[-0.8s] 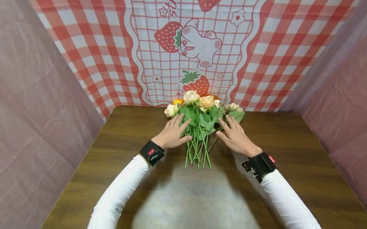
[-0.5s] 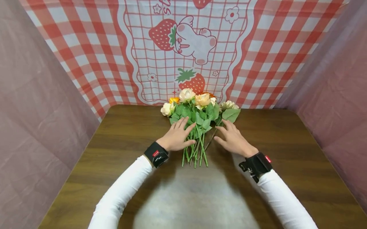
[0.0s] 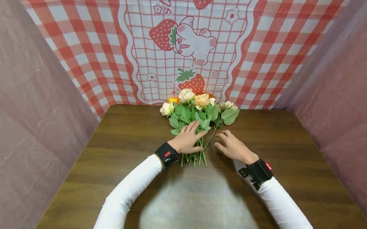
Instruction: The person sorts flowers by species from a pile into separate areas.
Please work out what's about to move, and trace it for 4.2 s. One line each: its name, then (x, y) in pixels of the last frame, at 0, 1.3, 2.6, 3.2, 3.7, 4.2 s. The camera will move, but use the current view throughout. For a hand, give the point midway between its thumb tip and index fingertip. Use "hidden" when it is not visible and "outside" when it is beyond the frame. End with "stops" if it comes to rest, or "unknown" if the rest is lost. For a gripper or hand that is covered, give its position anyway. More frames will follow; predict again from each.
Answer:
pile of artificial flowers: (194, 118) (193, 117) (183, 118) hidden hidden (162, 118)
cream sunflower with brown stem: (222, 119) (222, 119) (213, 119) hidden hidden (193, 119)
cream rose: (186, 97) (186, 97) (175, 99) hidden hidden (153, 99)
peach rose with many leaves: (202, 102) (202, 102) (191, 105) hidden hidden (169, 105)
left hand: (208, 139) (212, 143) (201, 143) unknown

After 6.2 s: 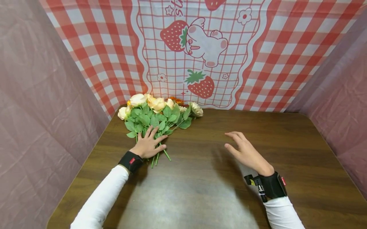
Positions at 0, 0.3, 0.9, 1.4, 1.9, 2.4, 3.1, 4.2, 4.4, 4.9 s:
pile of artificial flowers: (149, 120) (146, 119) stops
cream sunflower with brown stem: (183, 120) (181, 120) (180, 119) (181, 120) (180, 120) (181, 120) (181, 122) (180, 104) (184, 103) (194, 103)
cream rose: (138, 102) (135, 102) (132, 102) stops
left hand: (170, 140) (167, 140) (165, 140) (166, 140) (163, 140) (162, 138) (165, 135) (172, 123) (177, 122) (194, 129)

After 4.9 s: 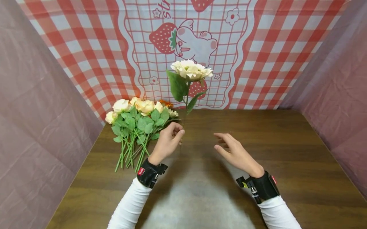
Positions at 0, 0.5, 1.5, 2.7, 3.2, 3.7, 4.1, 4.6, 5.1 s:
cream sunflower with brown stem: (186, 105) (194, 115) (200, 118) (240, 104) (259, 108) (269, 121) (276, 130) (278, 134) (279, 137)
left hand: (187, 131) (200, 140) (205, 142) stops
right hand: (217, 140) (206, 146) (203, 150) (236, 134) (258, 133) (272, 144) (280, 151) (283, 154) (285, 155)

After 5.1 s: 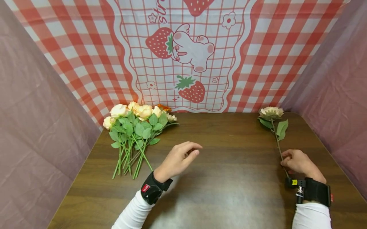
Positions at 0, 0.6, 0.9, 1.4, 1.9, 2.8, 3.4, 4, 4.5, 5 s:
cream rose: (119, 113) (119, 113) (119, 113) (119, 113) (119, 113) (125, 123) (126, 118) (137, 113) (161, 117) (188, 127)
left hand: (204, 149) (198, 149) (197, 149) (190, 146) (161, 141) (143, 149) (142, 140) (151, 135) (172, 142) (194, 156)
right hand: (285, 159) (286, 159) (286, 153) (279, 145) (263, 145) (253, 148) (252, 149) (245, 149) (217, 152) (197, 163)

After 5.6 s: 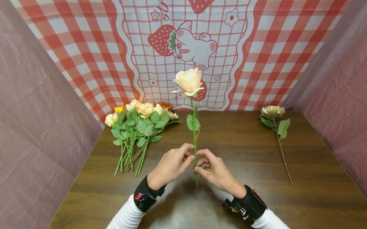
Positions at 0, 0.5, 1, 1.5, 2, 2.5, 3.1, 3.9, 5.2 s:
cream rose: (194, 125) (204, 123) (210, 129) (214, 137) (214, 140) (211, 144) stops
peach rose with many leaves: (146, 111) (146, 111) (146, 111) (146, 111) (146, 111) (146, 111) (146, 111) (146, 111) (144, 124)
left hand: (198, 152) (191, 146) (190, 145) (189, 146) (189, 146) (188, 146) (189, 149) (186, 147) (148, 150)
right hand: (198, 162) (205, 156) (214, 154) (219, 157) (218, 159) (216, 162) (216, 163) (213, 160) (213, 166)

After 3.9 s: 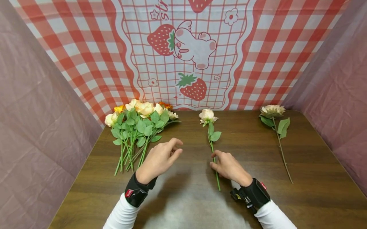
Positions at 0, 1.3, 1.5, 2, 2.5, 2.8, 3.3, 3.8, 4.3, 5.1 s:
peach rose with many leaves: (145, 111) (144, 124) (144, 124) (150, 119) (164, 108) (182, 113) (200, 122) (210, 118) (218, 121) (216, 132)
left hand: (186, 147) (148, 149) (147, 149) (146, 144) (166, 137) (186, 147) (202, 157) (194, 150) (188, 144) (187, 144)

